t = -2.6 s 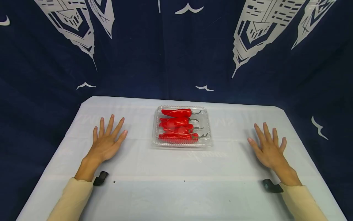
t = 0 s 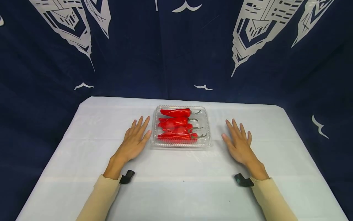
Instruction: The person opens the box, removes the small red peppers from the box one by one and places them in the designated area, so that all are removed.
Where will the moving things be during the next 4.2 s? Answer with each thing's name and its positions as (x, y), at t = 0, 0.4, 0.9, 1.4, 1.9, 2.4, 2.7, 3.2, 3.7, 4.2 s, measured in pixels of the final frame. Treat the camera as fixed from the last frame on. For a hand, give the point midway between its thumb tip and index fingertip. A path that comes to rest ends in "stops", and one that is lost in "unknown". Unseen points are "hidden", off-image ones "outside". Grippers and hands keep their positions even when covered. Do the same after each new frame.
right hand: (228, 128) (224, 128) (221, 127) (218, 125) (215, 127) (213, 129) (214, 129) (213, 130) (213, 133) (211, 136)

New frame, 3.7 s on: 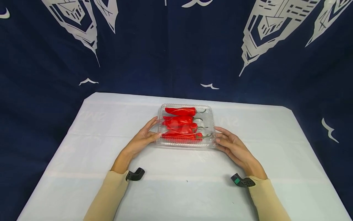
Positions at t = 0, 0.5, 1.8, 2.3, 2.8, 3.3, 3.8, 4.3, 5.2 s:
right hand: (219, 133) (217, 137) (216, 140) (216, 140) (216, 143) stops

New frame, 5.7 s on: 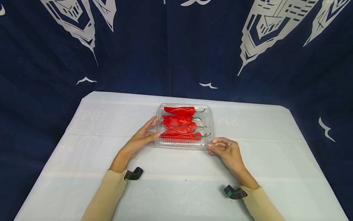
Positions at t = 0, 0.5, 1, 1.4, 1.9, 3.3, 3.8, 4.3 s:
right hand: (214, 145) (214, 146) (214, 145) (214, 143) (214, 145) (215, 131) stops

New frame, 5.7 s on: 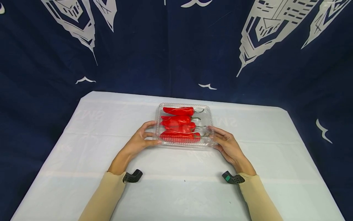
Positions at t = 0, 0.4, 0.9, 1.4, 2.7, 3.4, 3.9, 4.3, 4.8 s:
left hand: (163, 132) (163, 133) (162, 135) (163, 135) (162, 142) stops

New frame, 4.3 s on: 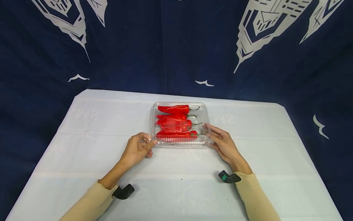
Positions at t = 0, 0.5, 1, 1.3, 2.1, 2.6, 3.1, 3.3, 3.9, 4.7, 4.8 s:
clear plastic clamshell box: (180, 123) (180, 124) (180, 123) (180, 123) (180, 106) (180, 103) stops
left hand: (158, 142) (158, 142) (158, 141) (158, 141) (156, 132) (152, 119) (153, 116) (156, 117) stops
right hand: (210, 129) (210, 130) (211, 129) (211, 129) (210, 129) (210, 129) (210, 129) (210, 129) (210, 128) (217, 120) (217, 119)

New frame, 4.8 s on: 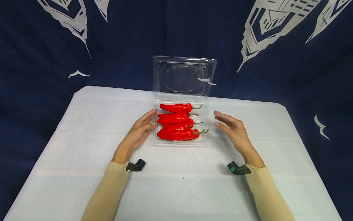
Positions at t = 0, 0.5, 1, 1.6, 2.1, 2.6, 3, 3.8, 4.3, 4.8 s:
small red pepper: (175, 134) (175, 134) (175, 134) (175, 135) (175, 135) (174, 134) (177, 133) (190, 126) (208, 116) (225, 112)
right hand: (219, 119) (207, 118) (191, 127) (182, 133) (178, 135) (177, 136) (180, 133) (192, 126) (210, 118) (227, 113)

